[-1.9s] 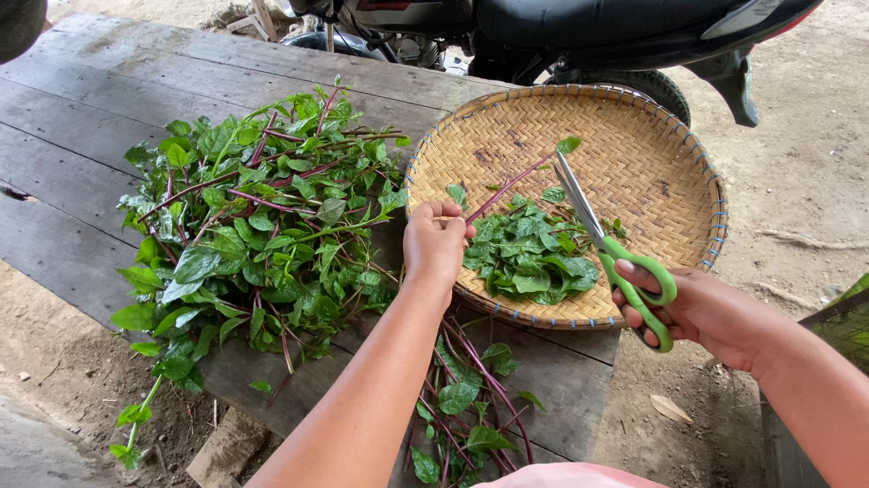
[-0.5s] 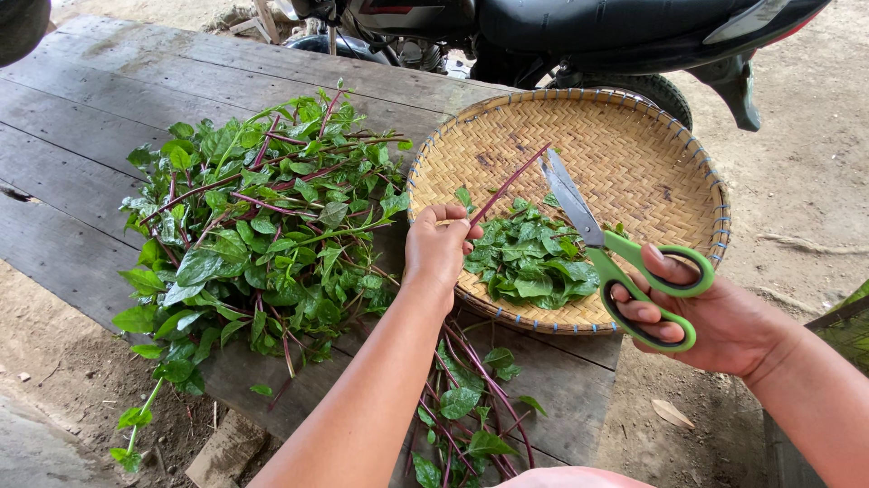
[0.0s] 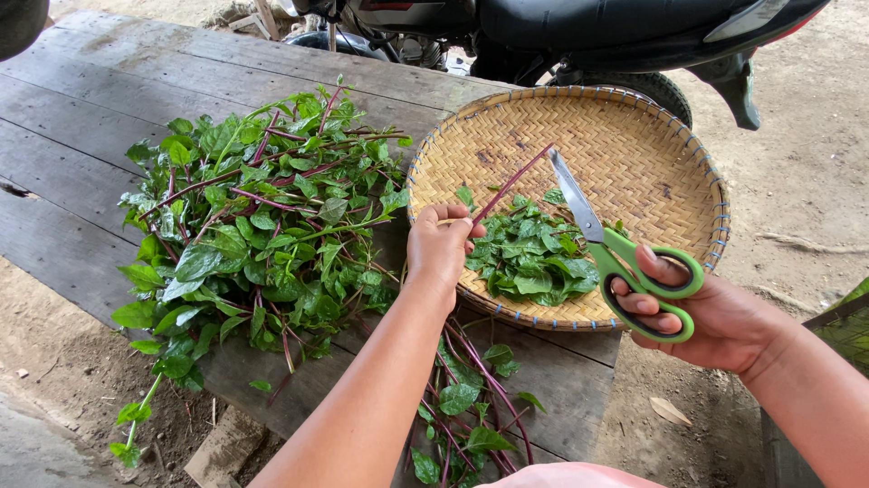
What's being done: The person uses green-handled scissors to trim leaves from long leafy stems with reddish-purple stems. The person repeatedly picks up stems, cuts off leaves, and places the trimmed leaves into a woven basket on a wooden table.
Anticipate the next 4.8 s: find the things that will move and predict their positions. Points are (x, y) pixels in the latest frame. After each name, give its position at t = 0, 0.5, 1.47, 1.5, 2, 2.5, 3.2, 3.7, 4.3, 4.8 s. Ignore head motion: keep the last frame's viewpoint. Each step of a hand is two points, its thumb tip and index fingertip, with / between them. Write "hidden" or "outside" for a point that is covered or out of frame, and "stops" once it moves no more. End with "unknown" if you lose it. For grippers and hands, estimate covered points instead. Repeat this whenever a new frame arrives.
green-handled scissors: (600, 244) (555, 280) (484, 305) (484, 304) (477, 286) (467, 276) (468, 270) (523, 226) (590, 266) (583, 246)
short, nearly bare purple stem: (501, 191) (447, 248) (435, 327) stops
thin purple stem with a few leaves: (281, 206) (281, 206) (281, 206) (281, 206) (281, 206) (278, 209) (292, 181) (396, 115) (461, 128) (490, 106)
left hand: (470, 222)/(465, 211) (435, 274)/(427, 265) (401, 331)/(396, 321) (399, 329)/(394, 318) (324, 241)/(313, 231) (266, 203)/(260, 193) (261, 173)/(253, 170) (346, 81)/(337, 74) (441, 91)/(443, 94) (424, 113)/(433, 114)
right hand: (648, 247)/(623, 291) (594, 270)/(566, 312) (512, 299)/(499, 327) (511, 298)/(498, 326) (501, 285)/(492, 313) (489, 275)/(485, 312) (492, 272)/(487, 310) (560, 237)/(536, 272) (628, 281)/(600, 320) (657, 253)/(597, 310)

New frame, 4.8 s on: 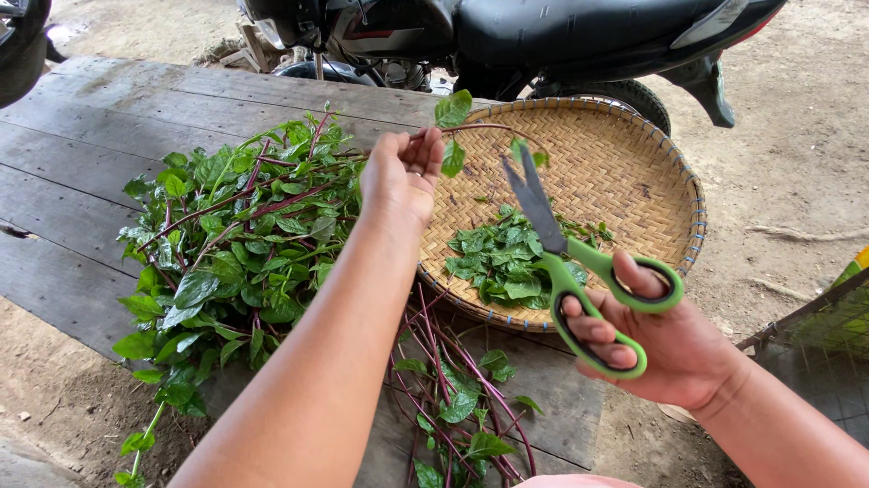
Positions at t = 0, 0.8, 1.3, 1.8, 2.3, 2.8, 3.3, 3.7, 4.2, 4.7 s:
green-handled scissors: (559, 253) (558, 226) (553, 225) (573, 238) (565, 251) (566, 242) (568, 233) (566, 240) (574, 249) (583, 265)
thin purple stem with a few leaves: (464, 127) (463, 132) (465, 129) (471, 137) (459, 129) (459, 137) (455, 148) (466, 168) (463, 175) (425, 178)
left hand: (404, 137)/(412, 138) (405, 149)/(415, 147) (403, 150)/(414, 146) (397, 162)/(408, 157) (380, 163)/(392, 156) (382, 165)/(394, 160) (378, 168)/(388, 172) (422, 167)/(428, 173) (423, 166)/(430, 168) (411, 160)/(422, 162)
right hand: (629, 255)/(577, 313) (623, 227)/(584, 276) (613, 230)/(578, 274) (631, 228)/(580, 286) (611, 247)/(572, 304) (612, 242)/(572, 273) (607, 245)/(576, 265) (595, 257)/(574, 283) (603, 270)/(585, 287) (594, 288)/(607, 323)

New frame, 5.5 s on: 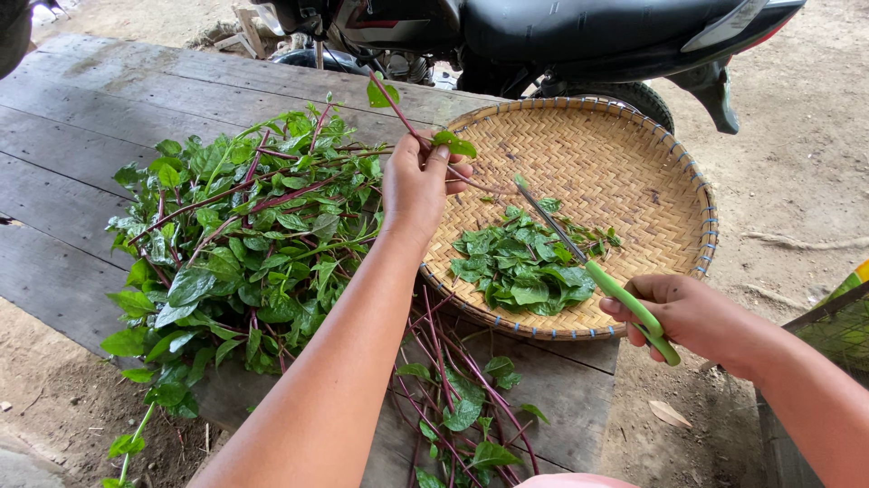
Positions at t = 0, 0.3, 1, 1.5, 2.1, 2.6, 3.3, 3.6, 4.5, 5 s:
green-handled scissors: (592, 268) (586, 274) (510, 309) (500, 310) (479, 301) (437, 273) (415, 240) (439, 241) (506, 239) (594, 195)
thin purple stem with a few leaves: (437, 156) (423, 166) (425, 313) (448, 377) (446, 389) (446, 389) (446, 389) (446, 389) (446, 389) hidden
long arched purple stem: hidden hidden hidden hidden hidden hidden (265, 153) (279, 156) (293, 5) (464, 32)
left hand: (441, 143)/(446, 142) (434, 161)/(437, 159) (402, 322)/(413, 307) (417, 394)/(428, 368) (367, 304)/(366, 291) (305, 234)/(300, 216) (281, 166)/(282, 150) (288, 175)/(282, 169) (256, 85)/(258, 89) (404, 155)/(404, 158)
right hand: (600, 298)/(618, 327) (595, 302)/(609, 331) (523, 334)/(539, 354) (509, 334)/(528, 356) (486, 325)/(508, 348) (445, 295)/(465, 319) (422, 259)/(434, 281) (444, 259)/(463, 289) (523, 256)/(531, 293) (619, 208)/(603, 247)

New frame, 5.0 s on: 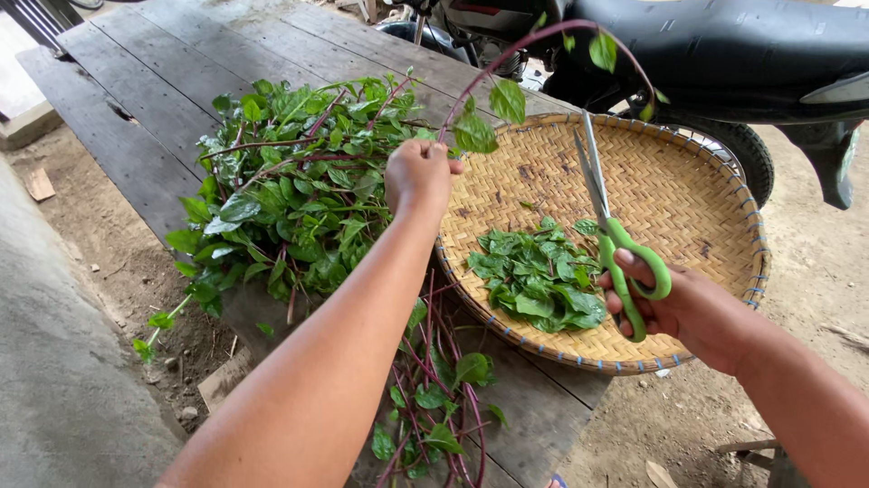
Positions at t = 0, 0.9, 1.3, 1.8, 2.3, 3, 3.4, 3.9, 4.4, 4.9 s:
green-handled scissors: (607, 230) (659, 219) (657, 218) (660, 237) (665, 238) (660, 249) (696, 257) (691, 258) (687, 254) (609, 279)
long arched purple stem: (523, 43) (547, 145) (545, 146) (524, 138) (509, 146) (468, 172) (455, 160) (462, 166) (457, 170) (422, 197)
left hand: (439, 148)/(439, 151) (467, 249)/(470, 251) (466, 250)/(467, 253) (443, 250)/(450, 254) (429, 254)/(434, 259) (376, 252)/(381, 249) (359, 227)/(365, 226) (368, 224)/(375, 221) (368, 244)/(372, 244) (377, 330)/(386, 326)
right hand: (626, 250)/(604, 284) (702, 227)/(658, 266) (700, 226)/(659, 267) (712, 233)/(657, 277) (707, 237)/(662, 274) (704, 250)/(665, 290) (732, 267)/(738, 303) (728, 270)/(738, 303) (717, 269)/(714, 303) (635, 285)/(630, 322)

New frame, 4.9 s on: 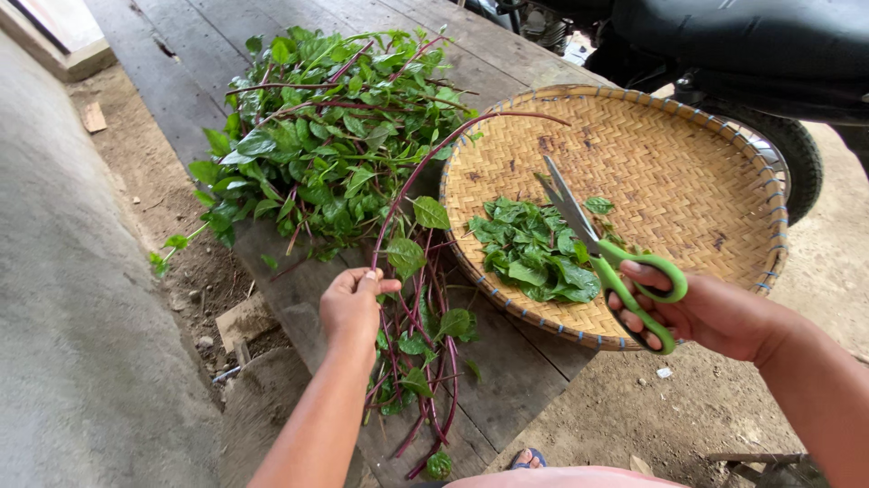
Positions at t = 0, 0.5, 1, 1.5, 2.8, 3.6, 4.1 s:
green-handled scissors: (602, 253) (536, 260) (507, 259) (474, 249) (428, 198) (434, 200) (478, 228)
long arched purple stem: (432, 153) (379, 245) (379, 264) stops
long purple stem with pale tip: (282, 85) (282, 85) (282, 85) (282, 85) (315, 105) (330, 5) (332, 60)
left hand: (371, 276)/(381, 274) (362, 364)/(370, 365) (377, 342)/(349, 336) (340, 277)/(303, 249) (296, 111)/(296, 109) (291, 46)/(294, 47) (300, 100)/(304, 94)
right hand: (626, 262)/(616, 300) (561, 265)/(558, 301) (528, 263)/(529, 300) (489, 257)/(494, 296) (438, 206)/(441, 245) (446, 208)/(444, 244) (494, 238)/(485, 281)

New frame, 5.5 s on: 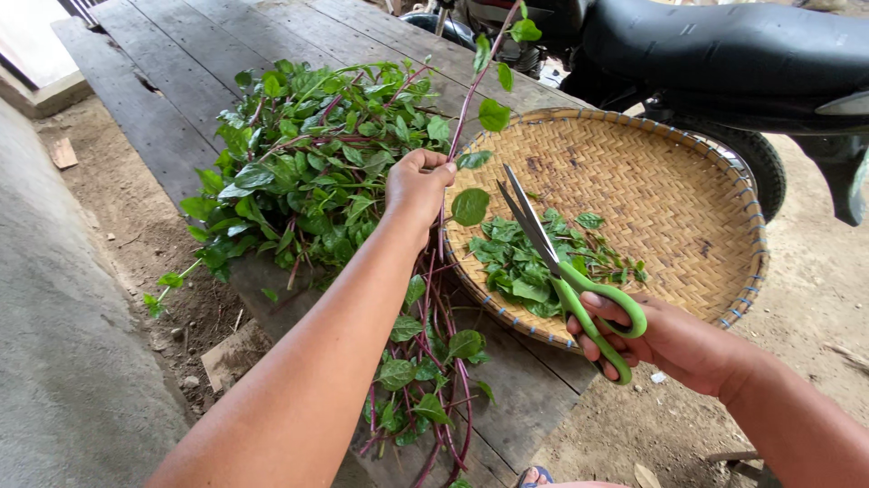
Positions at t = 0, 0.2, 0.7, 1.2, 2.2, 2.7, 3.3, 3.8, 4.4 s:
green-handled scissors: (562, 275) (585, 266) (597, 255) (598, 258) (632, 232) (630, 227) (622, 244) (642, 230) (639, 218)
long purple stem with pale tip: (470, 95) (506, 106) (543, 137) (542, 131) (581, 138) (579, 141) (578, 138) (580, 134) (583, 148)
left hand: (453, 169)/(449, 167) (479, 183)/(474, 182) (516, 210)/(510, 208) (517, 204)/(510, 202) (527, 230)/(517, 225) (519, 239)/(510, 230) (571, 181)/(551, 167) (559, 171)/(557, 174) (561, 185)/(562, 187)
right hand: (587, 289)/(575, 330) (608, 281)/(597, 320) (620, 270)/(609, 307) (628, 276)/(610, 309) (647, 247)/(633, 282) (646, 248)/(635, 279) (636, 265)/(628, 298) (692, 236)/(646, 271) (688, 226)/(649, 269)

